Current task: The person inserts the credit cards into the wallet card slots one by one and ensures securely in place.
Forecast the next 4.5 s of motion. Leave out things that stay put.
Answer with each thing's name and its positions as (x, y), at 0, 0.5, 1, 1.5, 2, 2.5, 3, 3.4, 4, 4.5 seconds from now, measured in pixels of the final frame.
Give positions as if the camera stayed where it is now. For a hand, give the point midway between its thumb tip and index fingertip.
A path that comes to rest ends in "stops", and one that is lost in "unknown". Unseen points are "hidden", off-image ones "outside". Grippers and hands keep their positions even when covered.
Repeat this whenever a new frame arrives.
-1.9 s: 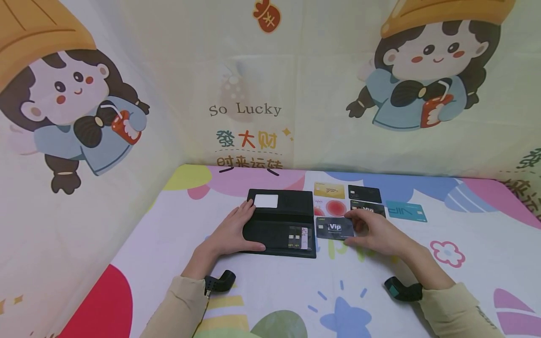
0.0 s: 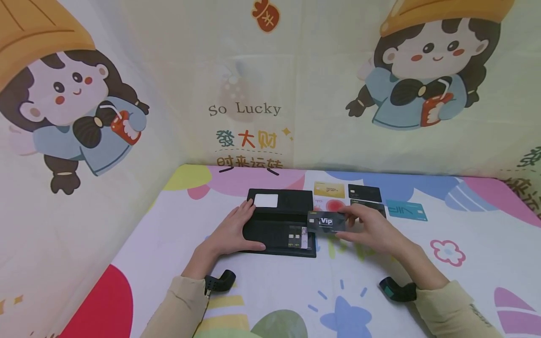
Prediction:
dark gray VIP card: (326, 222) (315, 225) (306, 229) (304, 231) (301, 234) (298, 235) (297, 235) (297, 235) (292, 235) (290, 235)
right hand: (338, 228) (326, 230) (317, 233) (314, 235) (311, 240) (308, 240) (314, 241) (313, 241) (304, 240) (298, 241)

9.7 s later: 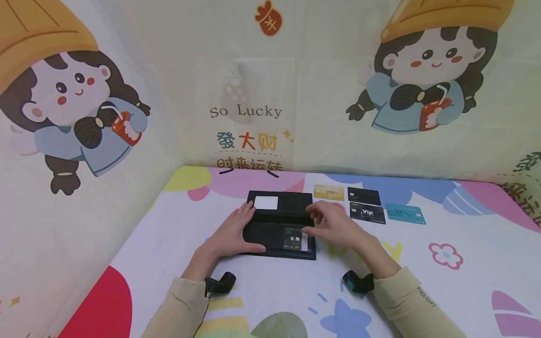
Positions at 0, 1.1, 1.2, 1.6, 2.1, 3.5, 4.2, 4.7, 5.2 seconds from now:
right hand: (305, 224) (319, 214) (320, 213) (325, 210) (330, 207) (341, 211) stops

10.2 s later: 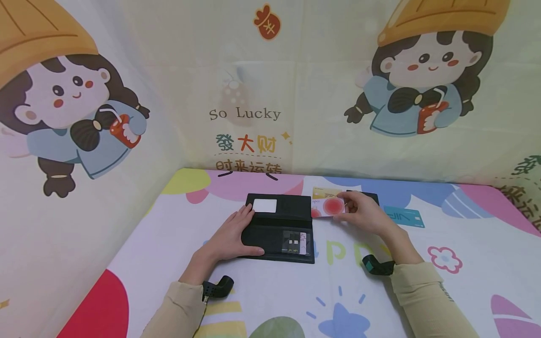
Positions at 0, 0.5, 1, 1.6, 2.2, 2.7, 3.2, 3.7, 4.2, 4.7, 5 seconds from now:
pink card with red circles: (328, 207) (325, 207) (323, 207) (320, 207) (318, 207) stops
right hand: (337, 209) (334, 208) (330, 208) stops

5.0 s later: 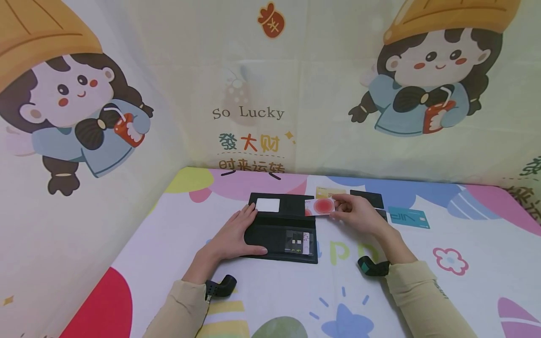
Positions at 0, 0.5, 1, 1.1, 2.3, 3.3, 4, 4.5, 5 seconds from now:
pink card with red circles: (319, 207) (318, 207) (316, 208) (315, 208) (311, 208) stops
right hand: (332, 207) (332, 207) (330, 207) (329, 208) (320, 209) (315, 209) (312, 212) stops

